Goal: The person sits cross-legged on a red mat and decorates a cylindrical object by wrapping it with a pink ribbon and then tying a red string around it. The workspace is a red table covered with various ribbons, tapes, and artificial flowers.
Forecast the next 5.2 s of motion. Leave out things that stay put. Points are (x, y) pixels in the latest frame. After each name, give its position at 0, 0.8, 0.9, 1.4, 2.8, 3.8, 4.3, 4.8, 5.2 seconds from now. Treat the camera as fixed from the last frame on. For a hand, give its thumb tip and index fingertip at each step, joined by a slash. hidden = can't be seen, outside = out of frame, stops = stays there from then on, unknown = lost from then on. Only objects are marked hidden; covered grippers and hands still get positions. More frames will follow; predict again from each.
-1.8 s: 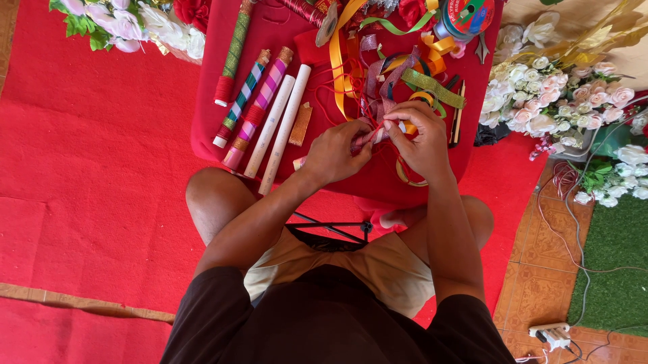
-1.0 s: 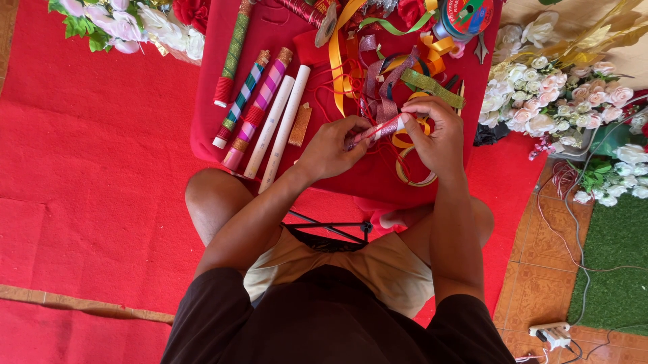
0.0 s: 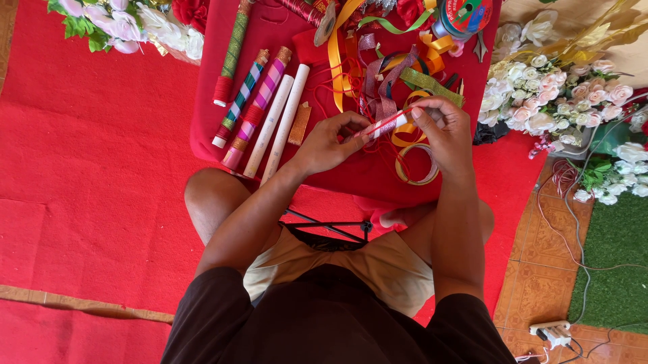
pink ribbon-wrapped white tube: (353, 140) (353, 139) (353, 139) (350, 135) (343, 164) (342, 154) (330, 129) (323, 124) (326, 132)
thin red string: (388, 122) (388, 124) (389, 124) (388, 110) (371, 139) (367, 141) (362, 135) (363, 131) (372, 122)
left hand: (368, 139)/(371, 126) (365, 142)/(369, 127) (365, 142)/(369, 127) (364, 135)/(367, 119) (359, 177)/(371, 163) (359, 165)/(362, 139) (348, 129)/(350, 116) (341, 125)/(344, 113) (344, 135)/(347, 125)
right hand: (414, 111)/(416, 108) (416, 112)/(419, 108) (416, 112)/(419, 108) (404, 126)/(413, 87) (377, 142)/(377, 139) (367, 148)/(370, 145) (370, 148)/(365, 143) (374, 148)/(377, 142) (379, 138)/(391, 138)

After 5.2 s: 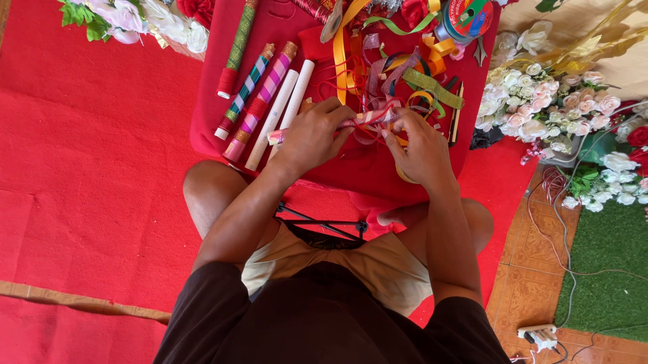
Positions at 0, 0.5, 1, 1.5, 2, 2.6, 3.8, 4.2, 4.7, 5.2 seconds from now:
pink ribbon-wrapped white tube: (332, 125) (335, 114) (345, 126) (355, 143) (354, 144) (350, 140) (335, 140) (334, 139) (334, 134) (337, 115)
thin red string: (377, 117) (360, 129) (369, 126) (368, 137) (370, 136) (362, 135) (371, 135) (372, 133) (368, 128) (358, 119)
left hand: (349, 129)/(353, 119) (346, 112)/(345, 100) (356, 114)/(357, 104) (363, 137)/(368, 128) (365, 142)/(369, 132) (369, 152)/(367, 128) (355, 151)/(357, 136) (354, 147)/(357, 132) (356, 142)/(356, 124) (355, 117)/(348, 103)
right hand: (384, 133)/(395, 133) (369, 146)/(363, 150) (378, 141)/(371, 146) (382, 137)/(376, 138) (378, 139)/(372, 137) (374, 141)/(371, 140) (387, 131)/(386, 126) (389, 128)/(389, 125) (403, 120)/(396, 98) (369, 132)/(359, 133)

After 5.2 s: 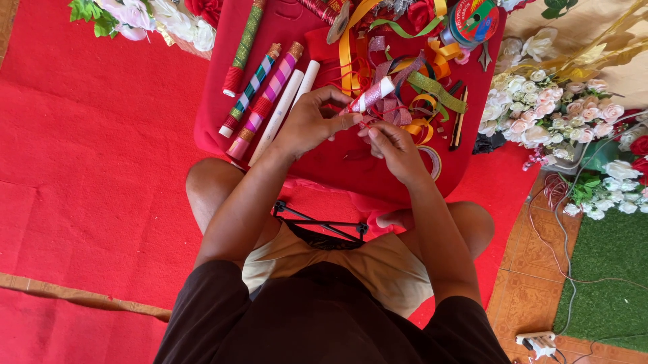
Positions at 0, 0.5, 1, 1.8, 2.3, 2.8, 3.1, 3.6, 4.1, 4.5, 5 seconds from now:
pink ribbon-wrapped white tube: (342, 115) (352, 130) (350, 156) (341, 164) (342, 161) (349, 171) (359, 168) (377, 170) (349, 160) (345, 155) (339, 143)
thin red string: (362, 120) (369, 123) (370, 152) (366, 160) (366, 158) (372, 163) (378, 144) (407, 149) (380, 136) stops
left hand: (359, 118)/(353, 104) (365, 130)/(364, 114) (362, 168)/(371, 148) (354, 177)/(364, 165) (353, 173)/(362, 162) (355, 182)/(374, 173) (372, 178)/(389, 185) (402, 188)/(407, 195) (355, 170)/(379, 164) (354, 165)/(376, 152) (346, 153)/(366, 143)
right hand: (373, 133)/(363, 134) (378, 127)/(369, 131) (370, 144)/(369, 143) (365, 151)/(366, 149) (367, 147)/(367, 150) (372, 153)/(371, 153) (376, 155)/(375, 158) (408, 147)/(404, 148) (380, 139)/(376, 138) (373, 144)/(373, 121) (394, 143)/(384, 117)

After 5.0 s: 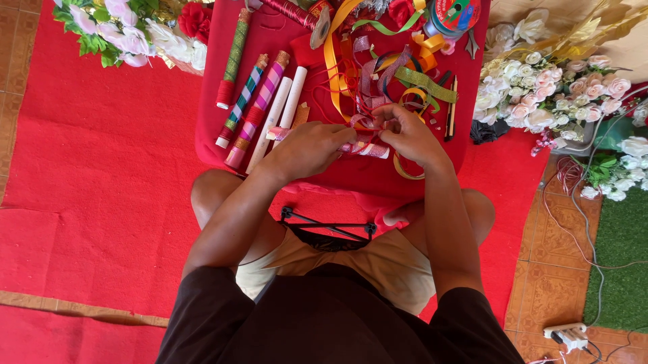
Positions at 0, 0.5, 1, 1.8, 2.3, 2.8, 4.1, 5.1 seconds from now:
pink ribbon-wrapped white tube: (328, 143) (330, 144) (337, 145) (344, 141) (344, 137) (337, 129) (300, 73) (328, 108)
thin red string: (367, 133) (366, 133) (370, 132) (372, 130) (370, 129) (363, 130) (351, 93) (358, 111)
left hand: (337, 152)/(354, 140) (341, 154)/(356, 143) (346, 155)/(357, 144) (351, 152)/(361, 142) (350, 148)/(359, 137) (347, 136)/(362, 117) (309, 80)/(305, 60) (339, 111)/(347, 101)
right hand: (384, 137)/(371, 113) (374, 124)/(371, 126) (375, 118)/(373, 121) (378, 114)/(374, 119) (382, 114)/(377, 121) (370, 130)/(375, 134) (380, 135)/(395, 146) (378, 126)/(379, 111)

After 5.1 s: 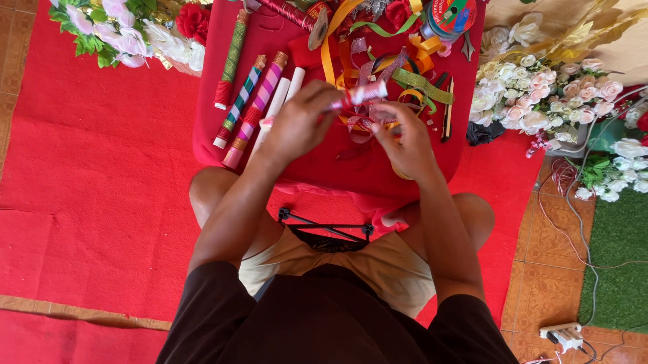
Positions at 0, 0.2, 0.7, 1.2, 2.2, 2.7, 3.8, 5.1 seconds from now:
pink ribbon-wrapped white tube: (324, 106) (337, 115) (324, 111) (333, 130) (330, 129) (335, 127) (335, 118) (346, 161)
thin red string: (354, 109) (360, 115) (375, 113) (362, 124) (374, 125) (370, 114) (351, 116) (371, 162)
left hand: (335, 110)/(343, 99) (345, 119)/(355, 110) (335, 116)/(345, 108) (345, 137)/(355, 129) (341, 135)/(352, 124) (341, 133)/(345, 116) (346, 119)/(346, 102) (347, 171)/(363, 155)
right hand: (374, 124)/(375, 110) (357, 130)/(357, 123) (416, 97)/(417, 100) (378, 126)/(363, 108) (386, 127)/(388, 114) (387, 110)/(399, 90) (358, 124)/(359, 117) (355, 156)/(358, 152)

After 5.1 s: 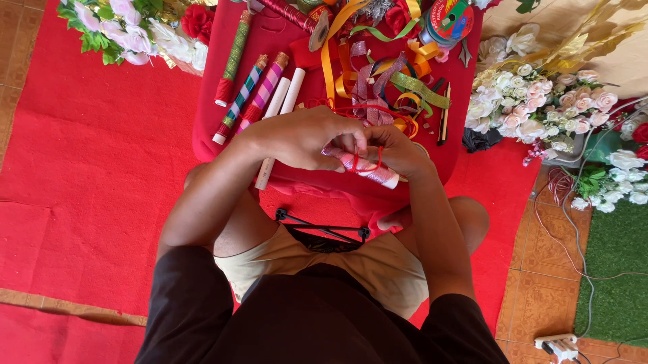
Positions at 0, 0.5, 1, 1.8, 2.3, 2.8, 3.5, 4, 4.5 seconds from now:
pink ribbon-wrapped white tube: (342, 158) (332, 155) (328, 145) (324, 142) (326, 133) (326, 120) (336, 117) (338, 122) (343, 140)
thin red string: (368, 160) (367, 167) (361, 148) (353, 143) (354, 127) (348, 117) (353, 113) (355, 115) (357, 135)
left hand: (343, 167)/(360, 152) (345, 173)/(356, 163) (338, 157)/(349, 143) (336, 154)/(346, 145) (337, 143)/(348, 130) (338, 127)/(342, 111) (345, 121)/(343, 101) (348, 123)/(346, 104) (348, 148)/(350, 129)
right hand: (352, 155)/(355, 151) (357, 157)/(357, 154) (357, 150)/(355, 148) (354, 149)/(353, 143) (354, 142)/(352, 133) (354, 135)/(350, 118) (359, 122)/(357, 119) (363, 123)/(361, 119) (367, 136)/(367, 134)

